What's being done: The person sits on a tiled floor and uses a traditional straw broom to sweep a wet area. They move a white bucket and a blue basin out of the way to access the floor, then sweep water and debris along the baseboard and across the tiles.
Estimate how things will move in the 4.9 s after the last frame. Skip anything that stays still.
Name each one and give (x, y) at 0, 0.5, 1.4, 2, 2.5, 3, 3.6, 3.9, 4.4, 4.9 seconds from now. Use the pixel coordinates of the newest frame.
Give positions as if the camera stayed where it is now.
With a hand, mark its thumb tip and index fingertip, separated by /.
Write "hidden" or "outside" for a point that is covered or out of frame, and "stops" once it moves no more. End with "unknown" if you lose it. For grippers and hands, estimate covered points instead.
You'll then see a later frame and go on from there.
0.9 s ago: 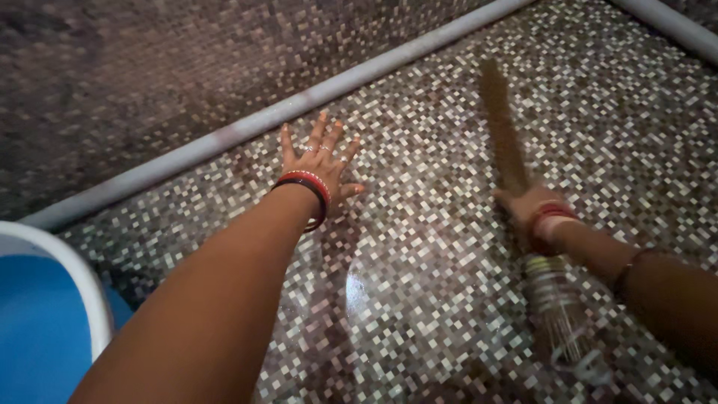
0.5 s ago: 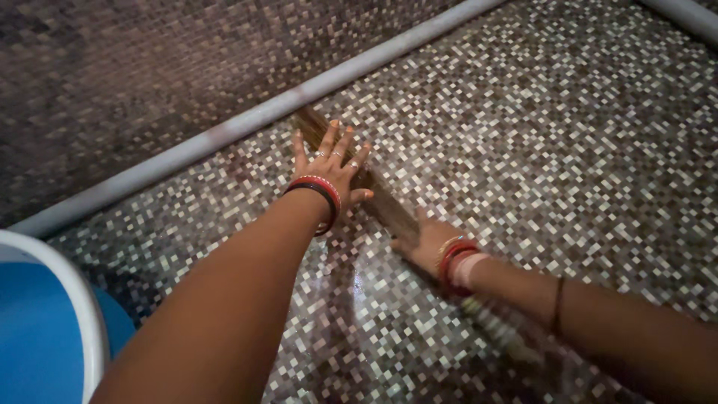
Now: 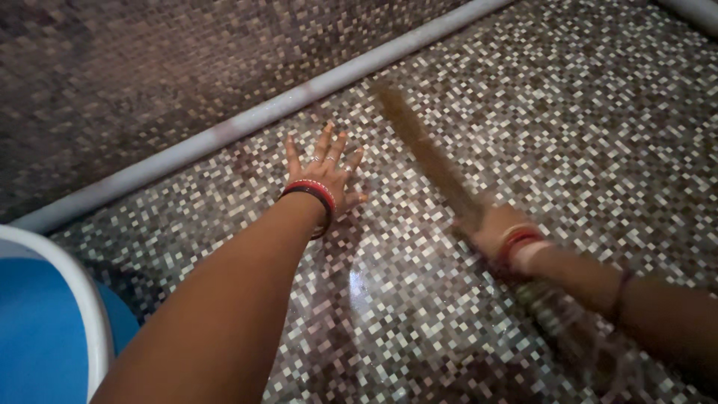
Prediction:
straw hand broom: (477, 219) (460, 200) (509, 188) (396, 249) (500, 207) (386, 237) (607, 167) (467, 161) (550, 129) (570, 143)
left hand: (368, 198)/(362, 150) (365, 191)/(360, 143) (375, 184)/(371, 133) (377, 191)/(375, 141) (367, 190)/(362, 142) (363, 191)/(356, 142) (357, 195)/(353, 146) (407, 180)/(388, 137) (463, 177)/(445, 183) (476, 155)/(460, 148)
right hand: (454, 224)/(479, 210) (436, 205)/(467, 211) (481, 187)/(517, 177) (380, 261)/(407, 228) (464, 194)/(496, 181) (373, 254)/(401, 225) (543, 150)/(551, 170) (450, 140)/(451, 160) (562, 103)/(521, 117) (515, 126)/(498, 133)

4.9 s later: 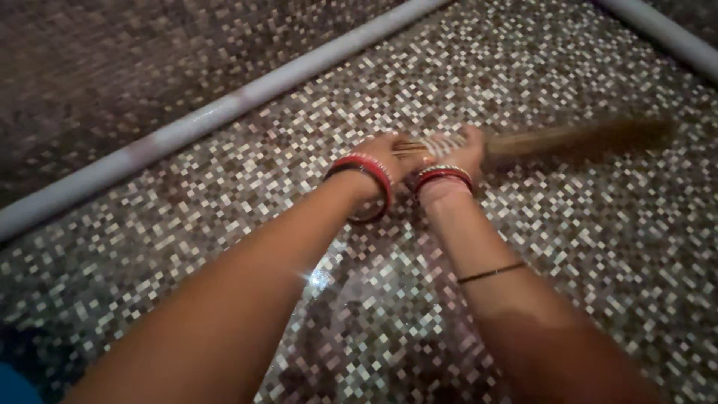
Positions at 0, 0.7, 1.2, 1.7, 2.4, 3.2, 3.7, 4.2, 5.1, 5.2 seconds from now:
straw hand broom: (522, 143) (564, 145) (530, 134) (557, 149) (486, 103) (579, 219) (411, 175) (664, 301) (653, 311) (645, 269)
left hand: (430, 163)/(413, 155) (432, 139)/(411, 154) (403, 171)/(363, 161) (367, 202)/(341, 151) (367, 214)/(318, 140) (367, 210)/(318, 139) (368, 210)/(320, 137) (365, 210)/(321, 141) stops
right hand: (467, 127)/(451, 134) (512, 123)/(489, 126) (492, 142)/(479, 149) (519, 133)/(504, 143) (479, 102)/(475, 131) (562, 248)/(548, 271) (422, 238)/(439, 252) (641, 294)/(615, 320) (642, 291)/(605, 309) (619, 265)/(588, 294)

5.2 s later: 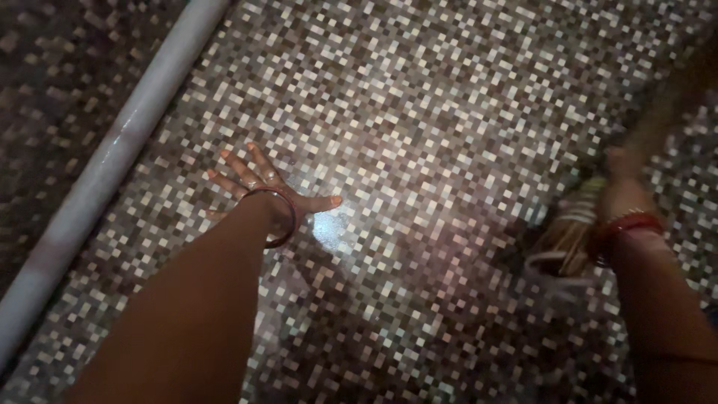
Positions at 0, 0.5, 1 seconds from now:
straw hand broom: (645, 140) (535, 112) (573, 101)
right hand: (619, 148)/(590, 183) (528, 141)/(519, 158) (539, 145)/(538, 159)

